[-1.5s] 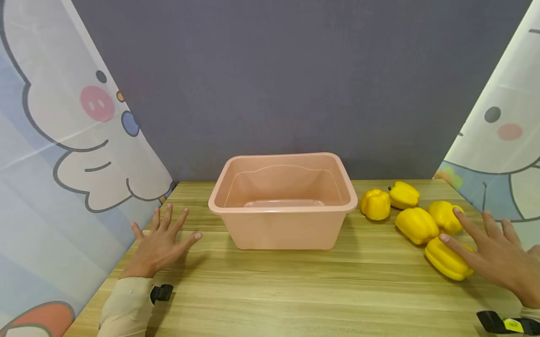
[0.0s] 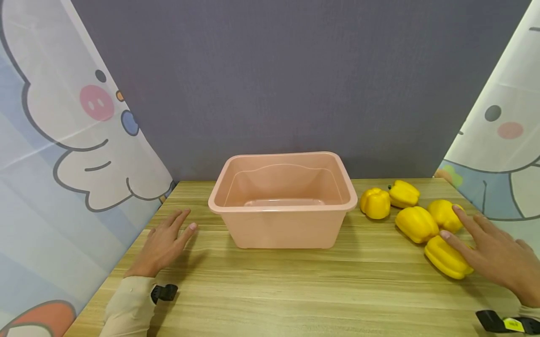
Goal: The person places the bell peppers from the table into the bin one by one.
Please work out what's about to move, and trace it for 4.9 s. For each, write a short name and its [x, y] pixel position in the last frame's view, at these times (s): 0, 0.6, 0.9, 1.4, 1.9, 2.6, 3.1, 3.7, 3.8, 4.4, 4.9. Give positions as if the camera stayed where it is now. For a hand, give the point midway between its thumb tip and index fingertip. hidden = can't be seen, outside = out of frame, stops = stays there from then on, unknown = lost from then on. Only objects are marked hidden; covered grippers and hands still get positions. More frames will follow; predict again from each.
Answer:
left hand: [185, 220] [188, 221] [191, 221] [190, 217] [193, 210] [195, 191] [199, 184] [205, 181] [207, 181] [212, 184] [213, 186]
right hand: [461, 222] [462, 221] [463, 221] [464, 223] [462, 223] [465, 230] [463, 232] [464, 235] [464, 235] [462, 241] [462, 249]

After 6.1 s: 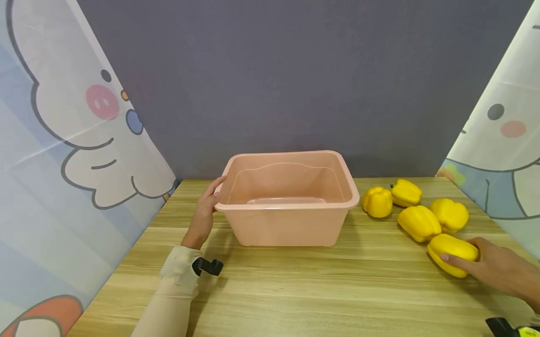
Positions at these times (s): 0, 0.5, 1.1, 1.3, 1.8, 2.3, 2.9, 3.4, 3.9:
yellow bell pepper: [452, 255] [453, 251] [457, 239] [457, 237] [454, 232] [444, 231] [437, 232] [432, 233] [428, 232]
right hand: [469, 255] [471, 251] [477, 239] [477, 237] [473, 233] [460, 232] [449, 234] [446, 233] [442, 231]

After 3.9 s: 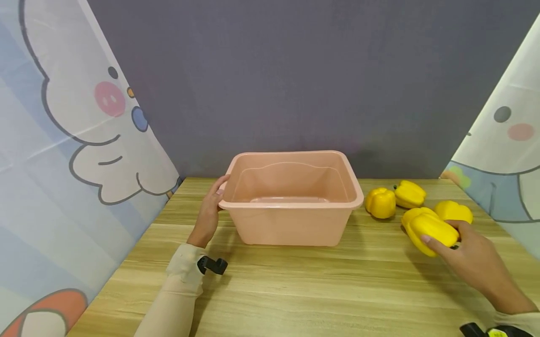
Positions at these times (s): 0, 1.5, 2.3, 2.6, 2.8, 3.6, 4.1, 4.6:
yellow bell pepper: [432, 234] [413, 214] [410, 202] [403, 197] [399, 194] [382, 177] [371, 173] [363, 168]
right hand: [446, 233] [425, 213] [420, 202] [413, 196] [408, 192] [393, 175] [382, 169] [372, 164]

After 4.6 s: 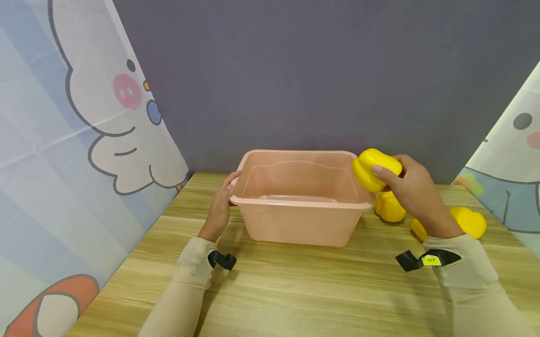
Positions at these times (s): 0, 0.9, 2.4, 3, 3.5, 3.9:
yellow bell pepper: [376, 169] [361, 167] [344, 166] [336, 165] [327, 164] [323, 165]
right hand: [386, 166] [369, 164] [348, 163] [339, 162] [329, 161] [325, 161]

